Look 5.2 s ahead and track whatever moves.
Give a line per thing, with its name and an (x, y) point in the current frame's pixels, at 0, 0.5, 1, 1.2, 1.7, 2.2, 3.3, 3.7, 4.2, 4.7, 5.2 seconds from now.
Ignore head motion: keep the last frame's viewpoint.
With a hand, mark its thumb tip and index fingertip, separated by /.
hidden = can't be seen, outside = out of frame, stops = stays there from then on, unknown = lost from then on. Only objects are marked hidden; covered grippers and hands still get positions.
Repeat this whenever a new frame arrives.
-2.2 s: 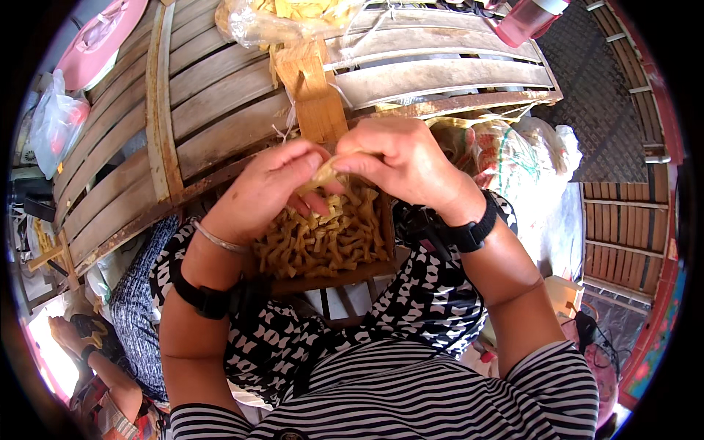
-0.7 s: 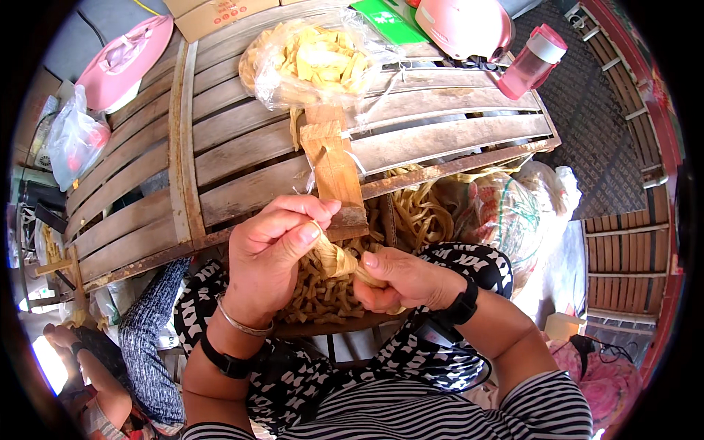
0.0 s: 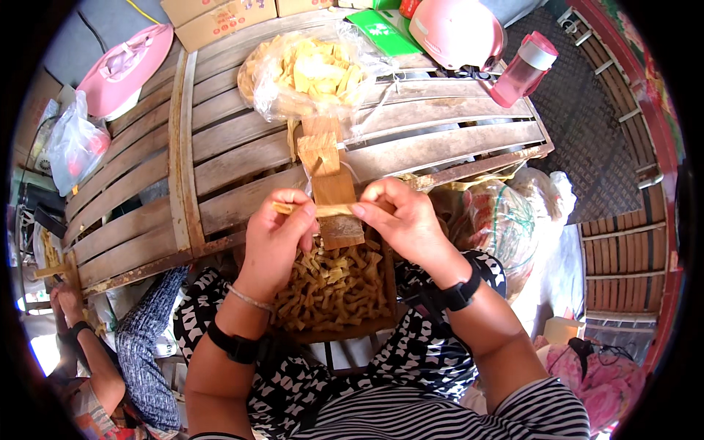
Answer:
yellow tofu skin strip: (332, 209) (327, 285) (332, 272) (319, 242) (318, 257) (331, 249) (344, 272) (320, 248) (322, 269) (323, 269) (328, 196)
left hand: (309, 207)/(308, 203) (332, 236)/(345, 247) (349, 281)/(353, 247) (344, 248)/(329, 223) (295, 231)/(298, 230) (312, 241)/(302, 241) (368, 289)/(375, 257) (344, 254)/(330, 229) (312, 248)/(314, 249) (329, 265)/(324, 254) (313, 199)/(308, 192)
right hand: (354, 205)/(365, 205) (334, 269)/(345, 267) (331, 273)/(335, 279) (347, 227)/(338, 232) (345, 242)/(355, 295) (348, 236)/(355, 252) (349, 239)/(345, 245) (342, 230)/(333, 236) (333, 257)/(342, 290) (335, 249)/(335, 272) (347, 192)/(360, 188)

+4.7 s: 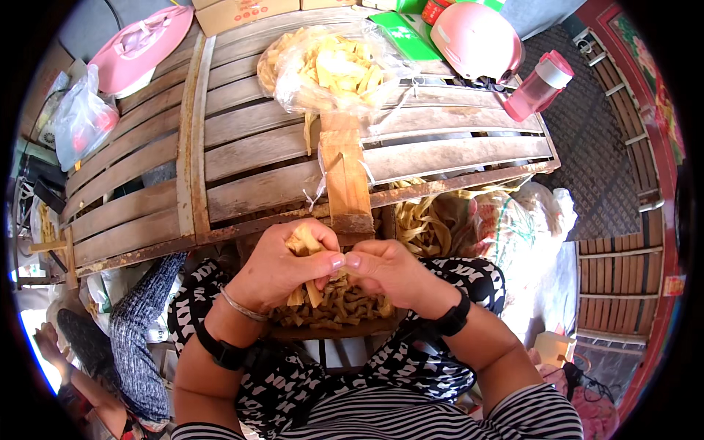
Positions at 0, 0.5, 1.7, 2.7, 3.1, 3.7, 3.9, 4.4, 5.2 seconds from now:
yellow tofu skin strip: (336, 267) (344, 195) (330, 246) (329, 276) (347, 198) (337, 254) (347, 258) (337, 299) (338, 257)
left hand: (343, 264)/(338, 253) (329, 197)/(324, 189) (339, 248)/(341, 236) (341, 260)/(341, 237) (329, 199)/(325, 195) (341, 262)/(339, 250) (341, 262)/(338, 246) (377, 322)/(378, 290) (335, 263)/(336, 256)
right hand: (349, 248)/(346, 271) (364, 193)/(376, 190) (354, 230)/(343, 229) (348, 250)/(354, 286) (371, 194)/(375, 190) (342, 265)/(348, 265) (353, 251)/(359, 244) (346, 255)/(359, 271) (338, 260)/(345, 257)

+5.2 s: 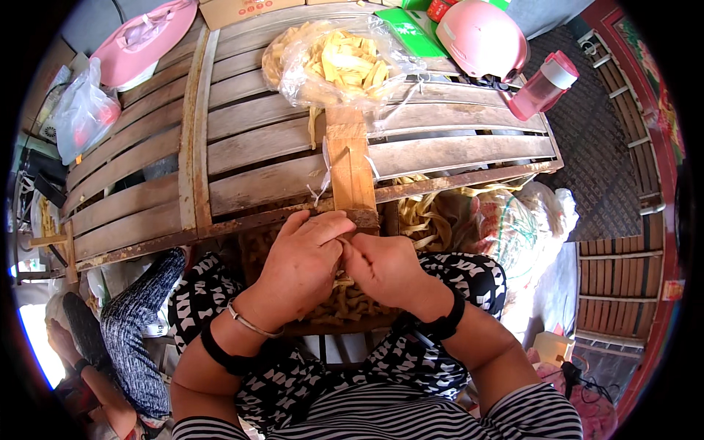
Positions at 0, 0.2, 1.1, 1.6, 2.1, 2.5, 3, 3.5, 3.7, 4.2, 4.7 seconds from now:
yellow tofu skin strip: (342, 251) (331, 259) (349, 192) (324, 281) (332, 269) (338, 246) (326, 256) (341, 243) (350, 197) (349, 227) (380, 319)
left hand: (338, 257)/(340, 250) (316, 228)/(319, 227) (328, 191)/(328, 187) (334, 227)/(342, 242) (349, 274)/(366, 257) (353, 259)/(359, 234) (310, 226)/(320, 230) (328, 230)/(322, 225) (327, 192)/(329, 187) (344, 228)/(353, 218) (392, 337)/(390, 343)
right hand: (341, 254)/(349, 251) (358, 251)/(363, 299) (374, 196)/(379, 195) (334, 270)/(343, 271) (336, 267)/(341, 277) (363, 239)/(352, 235) (361, 254)/(359, 300) (361, 237)/(361, 254) (373, 197)/(376, 196) (356, 229)/(362, 218) (371, 258)/(384, 263)

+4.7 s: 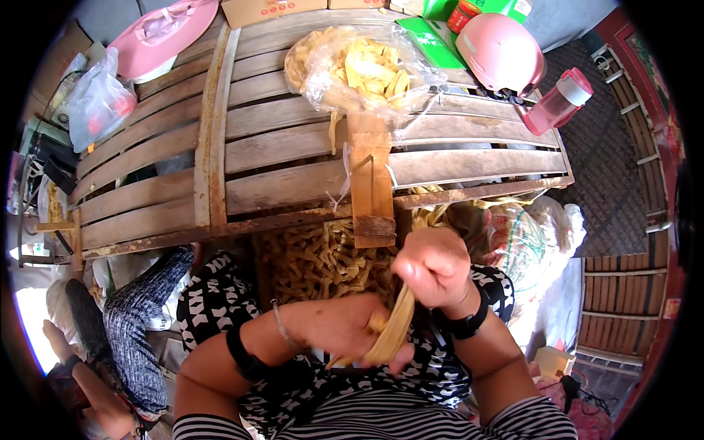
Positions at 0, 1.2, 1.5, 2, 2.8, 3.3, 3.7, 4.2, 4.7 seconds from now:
yellow tofu skin strip: (394, 324) (352, 268) (355, 243) (367, 199) (385, 313) (358, 234) (366, 260) (356, 266) (370, 199)
left hand: (405, 342)/(401, 349) (341, 235)/(350, 232) (352, 246)/(355, 235) (349, 194)/(344, 193) (402, 332)/(412, 324) (365, 243)/(366, 227) (358, 248)/(357, 248) (357, 251)/(357, 232) (354, 195)/(348, 195)
right hand: (390, 264)/(401, 270) (377, 260)/(375, 308) (380, 240)/(383, 289) (388, 204)/(399, 204) (392, 240)/(391, 249) (379, 230)/(369, 232) (372, 245)/(373, 273) (377, 243)/(373, 271) (394, 197)/(403, 197)

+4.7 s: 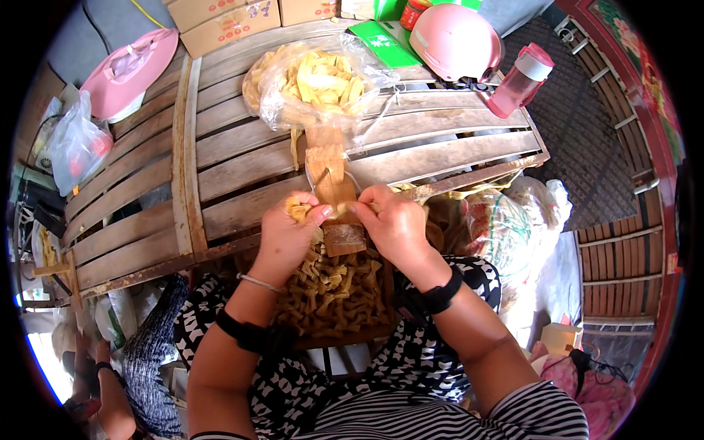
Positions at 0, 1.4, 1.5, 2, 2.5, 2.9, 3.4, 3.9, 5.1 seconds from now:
yellow tofu skin strip: (339, 209) (334, 251) (335, 273) (331, 261) (341, 254) (380, 240) (337, 291) (353, 275) (324, 248)
left hand: (323, 207)/(318, 207) (329, 260)/(333, 243) (326, 268)/(330, 257) (309, 239)/(311, 224) (326, 242)/(331, 230) (363, 272)/(371, 278) (342, 244)/(353, 265) (348, 277)/(355, 262) (296, 228)/(307, 231)
right hand: (363, 203)/(371, 202) (346, 249)/(341, 250) (340, 259)/(344, 262) (354, 247)/(351, 293) (362, 243)/(360, 275) (408, 195)/(400, 187) (343, 267)/(357, 267) (345, 271)/(346, 281) (371, 237)/(357, 247)

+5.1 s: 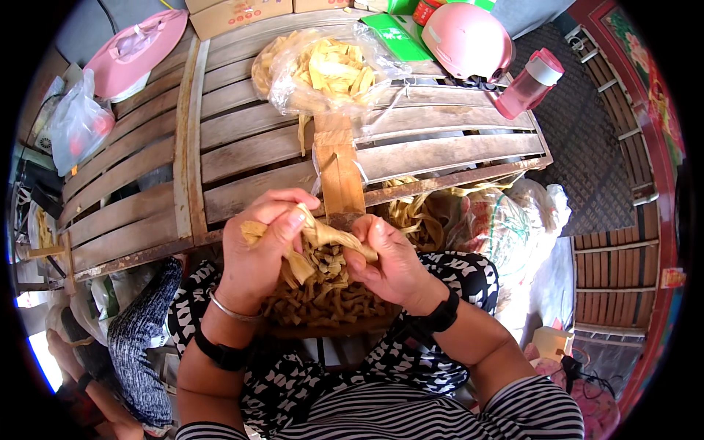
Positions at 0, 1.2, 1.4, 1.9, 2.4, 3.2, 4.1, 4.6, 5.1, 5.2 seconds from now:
yellow tofu skin strip: (328, 235) (342, 197) (358, 205) hidden hidden hidden hidden hidden hidden hidden
long yellow tofu skin strip: hidden hidden hidden hidden hidden (513, 221) (402, 193) (341, 249) (344, 227) (344, 230)
left hand: (300, 213)/(311, 218) (319, 198)/(315, 193) (320, 224)/(312, 217) (336, 252)/(328, 247) (363, 268)/(360, 263) (383, 259)/(383, 249) (216, 241)/(216, 225) (323, 222)/(332, 204) (337, 242)/(344, 221) (335, 234)/(346, 227)
right hand: (375, 226)/(360, 236) (359, 198)/(365, 191) (368, 213)/(373, 205) (445, 208)/(439, 207) (413, 264)/(405, 256) (547, 241)/(518, 239) (580, 178)/(577, 188) (348, 246)/(340, 245) (356, 232)/(360, 226) (358, 232)/(360, 227)

